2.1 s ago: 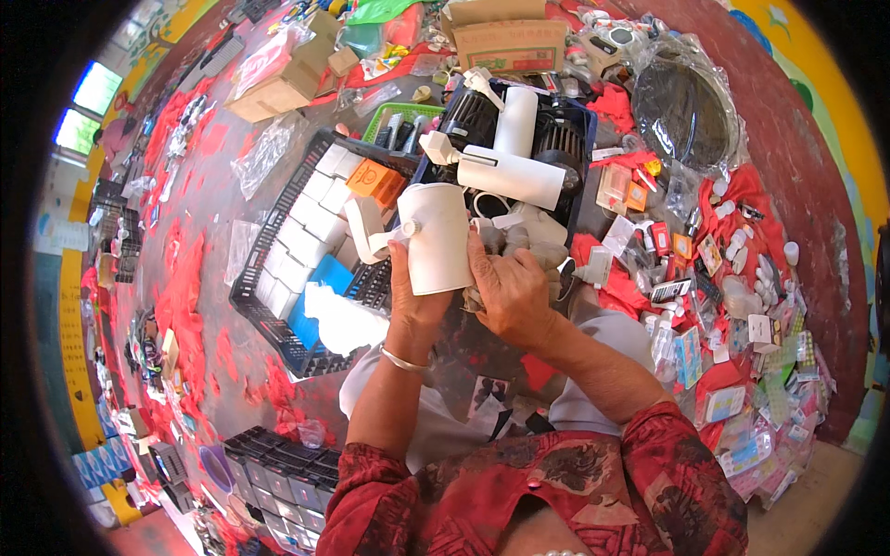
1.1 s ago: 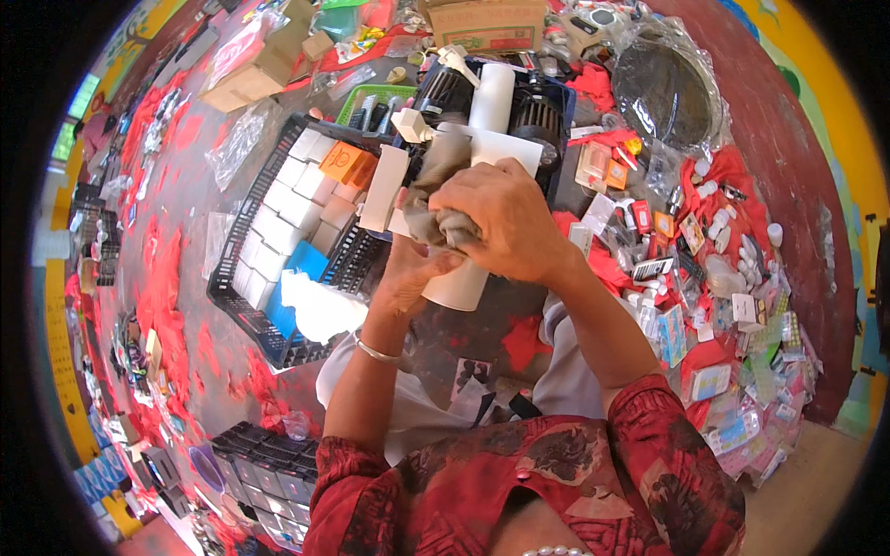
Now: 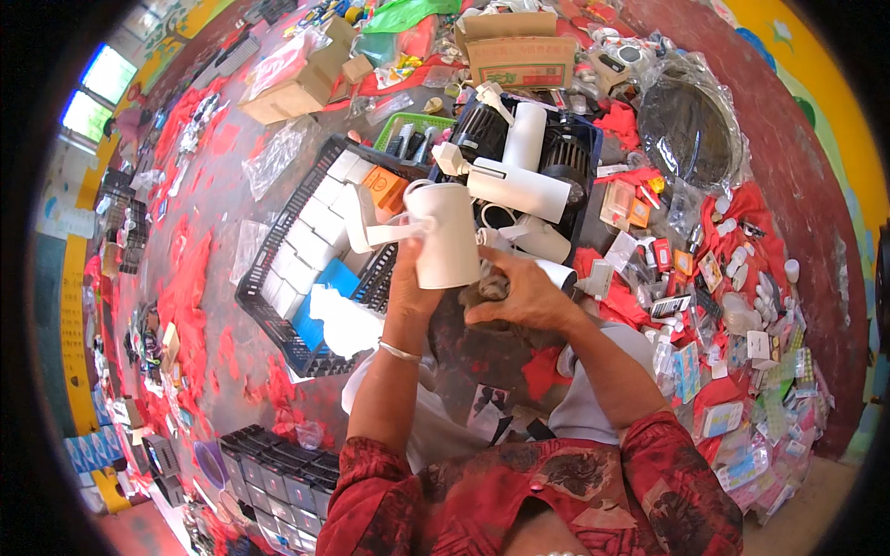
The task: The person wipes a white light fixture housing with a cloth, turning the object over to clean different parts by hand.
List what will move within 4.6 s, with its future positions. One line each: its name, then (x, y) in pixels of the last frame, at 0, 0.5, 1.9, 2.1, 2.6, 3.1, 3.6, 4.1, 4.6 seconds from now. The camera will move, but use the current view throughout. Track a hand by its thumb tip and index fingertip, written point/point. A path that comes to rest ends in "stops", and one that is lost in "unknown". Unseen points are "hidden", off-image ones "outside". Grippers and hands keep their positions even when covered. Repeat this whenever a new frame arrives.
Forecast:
short white track spotlight: (442, 235) (459, 234) (412, 247) (455, 239) (494, 216) (474, 249) (460, 286) (465, 288) (463, 252)
grey-brown cloth: (491, 284) (505, 279) (535, 297) (489, 319) (514, 291) (501, 327) (504, 354) (517, 348) (554, 297)
left hand: (406, 236)/(428, 209) (371, 238)/(422, 193) (377, 226)/(410, 192) (418, 244)/(444, 231) (453, 245)/(450, 218) (395, 237)/(411, 204) (381, 217)/(415, 221) (384, 214)/(437, 210) (422, 238)/(443, 216)
right hand: (476, 300)/(481, 252) (494, 274)/(503, 250) (483, 295)/(500, 224) (461, 291)/(496, 228) (511, 241)/(501, 234) (493, 274)/(481, 275) (488, 305)/(475, 301) (506, 304)/(485, 296) (561, 218)/(541, 227)

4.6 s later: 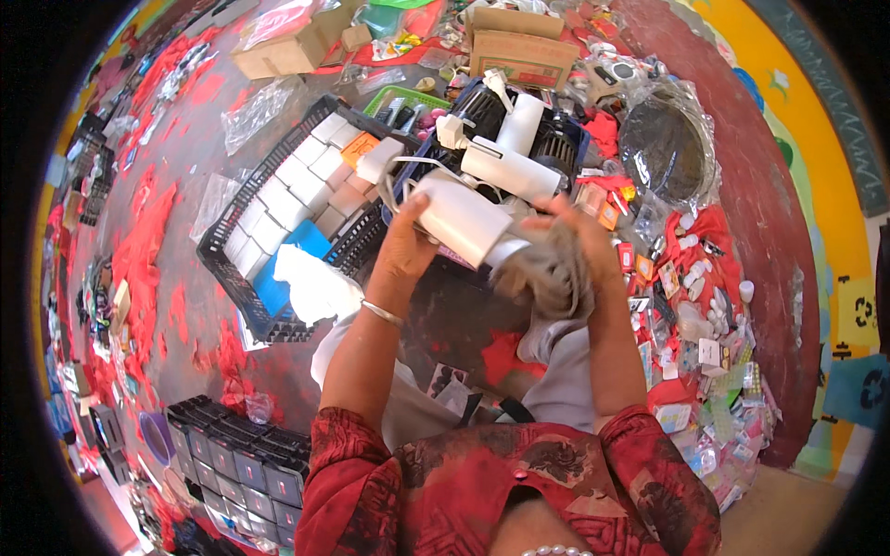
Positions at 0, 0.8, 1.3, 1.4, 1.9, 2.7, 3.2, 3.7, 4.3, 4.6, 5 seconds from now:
short white track spotlight: (460, 218) (433, 209) (428, 198) (419, 204) (410, 211) (486, 185) (464, 187) (472, 201) (435, 208) (485, 217) (462, 204)
grey-brown cloth: (545, 270) (530, 215) (506, 238) (513, 228) (480, 219) (520, 240) (543, 223) (509, 195) (487, 209) (539, 198) (568, 192)
left hand: (425, 198)/(443, 183) (379, 185)/(412, 166) (389, 176)/(420, 164) (402, 177)/(431, 168) (430, 191)/(431, 179) (410, 174)/(453, 163) (424, 182)/(444, 177) (459, 206)/(461, 184) (457, 220)/(455, 192) (453, 207)/(468, 201) (418, 204)/(453, 202)
right hand: (561, 197)/(537, 204) (543, 180)/(537, 177) (523, 204)/(514, 201) (531, 200)/(520, 193) (473, 248)/(476, 219) (519, 209)/(509, 202) (566, 175)/(553, 181) (516, 205)/(525, 180) (483, 217)/(494, 192) (546, 187)/(557, 181) (573, 180)/(579, 176)

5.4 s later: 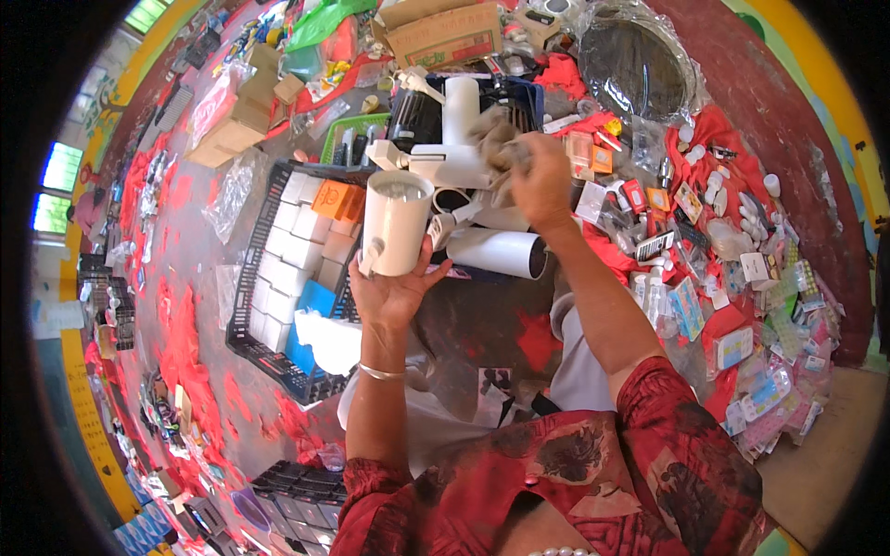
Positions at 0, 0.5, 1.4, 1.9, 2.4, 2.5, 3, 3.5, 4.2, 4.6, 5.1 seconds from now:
short white track spotlight: (395, 224) (417, 216) (457, 232) (449, 257) (406, 292) (413, 290) (424, 267) (430, 274) (415, 265) (440, 214) (410, 246)
grey-brown cloth: (498, 153) (475, 228) (586, 170) (510, 287) (520, 249) (517, 232) (491, 253) (474, 236) (476, 335) (475, 292) (465, 307)
left hand: (362, 249)/(399, 221) (369, 242)/(412, 218) (408, 222)/(416, 220) (411, 221)/(410, 181) (344, 243)/(377, 198) (357, 239)/(386, 196) (373, 228)/(385, 206) (389, 233)/(401, 212) (343, 227)/(344, 192) (340, 241)/(368, 197) (403, 287)/(349, 191)
right hand: (510, 165)/(514, 144) (479, 172)/(466, 171) (616, 144)/(595, 137) (476, 249)/(465, 244) (507, 190)/(488, 196) (524, 160)/(501, 170) (480, 234)/(478, 223) (491, 238)/(481, 228) (466, 268)/(435, 270) (471, 248)/(453, 199) (444, 290)/(436, 205)

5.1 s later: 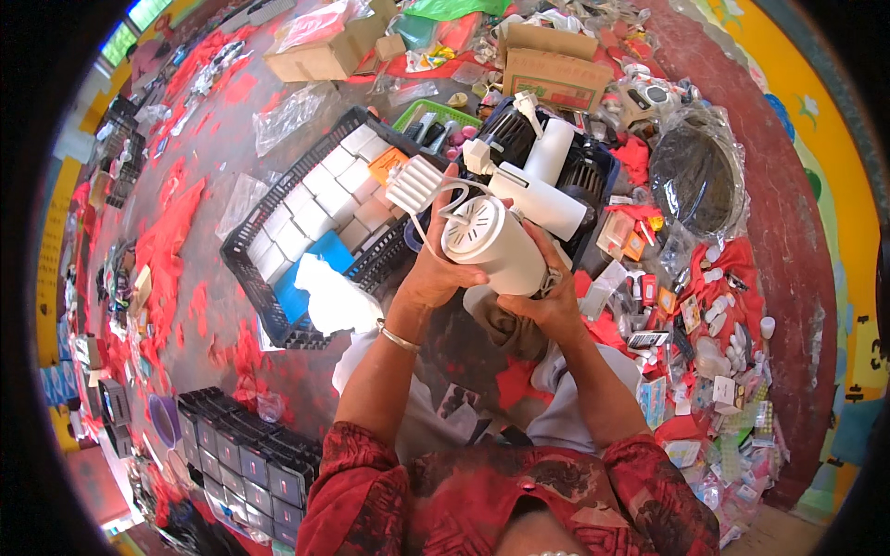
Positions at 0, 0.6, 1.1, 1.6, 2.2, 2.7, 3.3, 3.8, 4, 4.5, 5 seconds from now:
short white track spotlight: (494, 246) (482, 246) (465, 239) (468, 232) (466, 240) (468, 240) (492, 238) (495, 250) (458, 248) (508, 241) (516, 221)
grey-brown cloth: (512, 320) (536, 253) (575, 262) (592, 245) (537, 270) (499, 258) (596, 250) (596, 238) (636, 241) (647, 257) (653, 257)
left hand: (490, 279)/(457, 170) (480, 248)/(454, 190) (427, 215)/(458, 190) (427, 210)/(435, 195) (417, 215)/(466, 186) (478, 244)/(464, 210) (493, 262)/(470, 196) (496, 274)/(482, 222) (452, 234)/(433, 197) (487, 212)/(494, 215) (500, 196)/(491, 211)
right hand: (501, 298)/(525, 223) (567, 226)/(573, 204) (589, 237)/(594, 226) (596, 231)/(602, 215) (549, 239)/(550, 231) (514, 265)/(523, 250) (617, 225)/(626, 218) (623, 209)/(628, 202) (667, 222)/(667, 218) (677, 241)/(678, 235) (682, 243)/(684, 239)

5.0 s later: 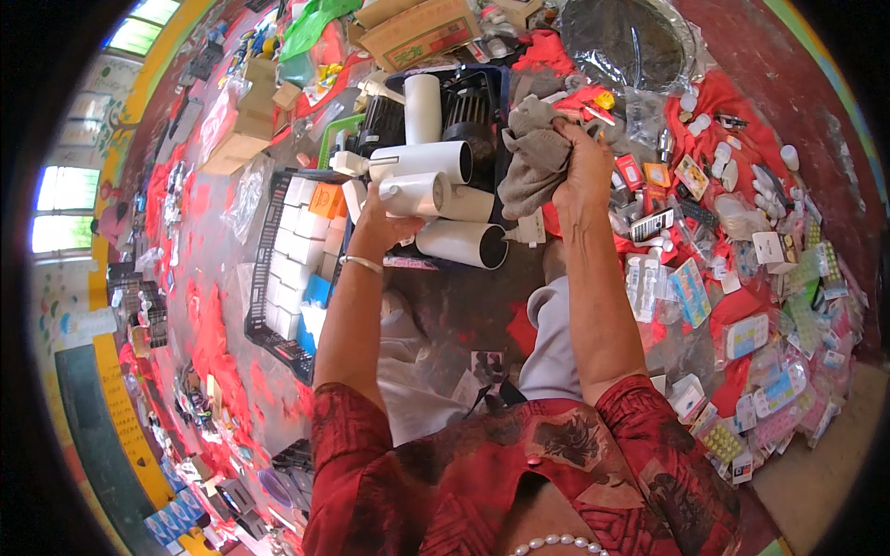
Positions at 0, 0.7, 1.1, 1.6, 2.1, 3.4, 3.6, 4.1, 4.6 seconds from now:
short white track spotlight: (413, 195) (396, 198) (392, 201) (360, 214) (380, 205) (366, 196) (366, 213) (386, 215) (379, 214)
grey-brown cloth: (533, 156) (510, 165) (498, 175) (428, 242) (459, 290) (471, 350) (477, 348) (472, 355) (467, 358)
left hand: (383, 185)/(397, 197) (416, 217)/(378, 180) (407, 223)/(369, 184) (395, 241)/(444, 225) (446, 277)/(455, 275) (476, 322)/(481, 321) (479, 324)/(486, 322) (483, 330)/(479, 330) (482, 331)/(481, 324)
right hand: (559, 119)/(562, 113) (526, 127)/(533, 120) (510, 132)/(517, 127) (418, 213)/(421, 205) (398, 203)/(395, 167) (361, 204)/(383, 186) (373, 224)/(377, 195) (398, 233)/(402, 202) (376, 222)/(389, 188)

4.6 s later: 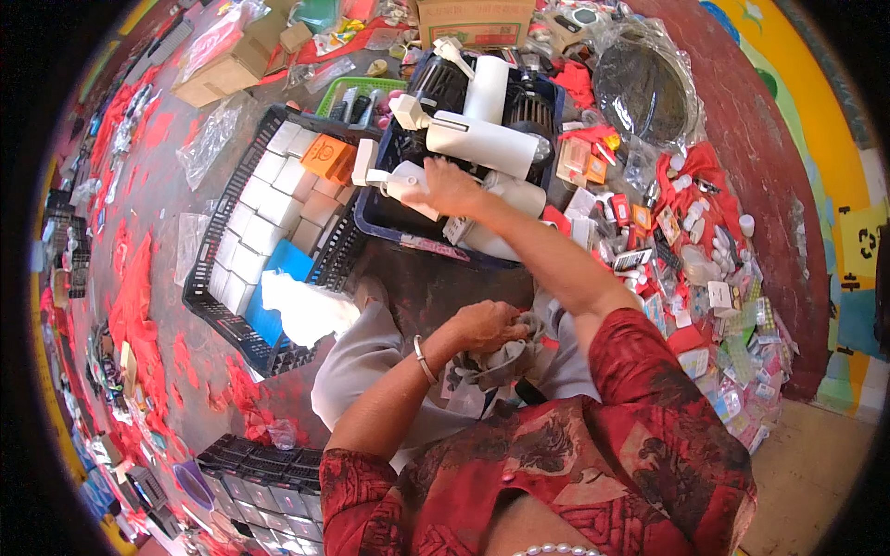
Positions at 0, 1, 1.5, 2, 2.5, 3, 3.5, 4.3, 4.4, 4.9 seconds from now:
grey-brown cloth: (498, 359) (458, 273) (503, 215) (552, 261) (553, 204) (542, 213) (466, 357) (629, 286) (644, 310) (480, 419)
left hand: (525, 331)/(512, 325) (469, 268)/(467, 243) (496, 255)/(504, 232) (591, 221)/(576, 174) (496, 203)/(464, 163) (567, 288)/(517, 234) (408, 319)/(439, 300) (558, 403)/(560, 341) (524, 368)/(543, 304) (505, 383)/(498, 387)
right hand: (411, 193)/(430, 162) (466, 234)/(462, 184) (502, 217)/(501, 204) (569, 209)/(533, 206) (583, 162)/(554, 161) (563, 181)/(539, 180) (493, 376)/(482, 303) (668, 252)/(639, 242) (689, 273)/(660, 258) (687, 373)/(685, 318)

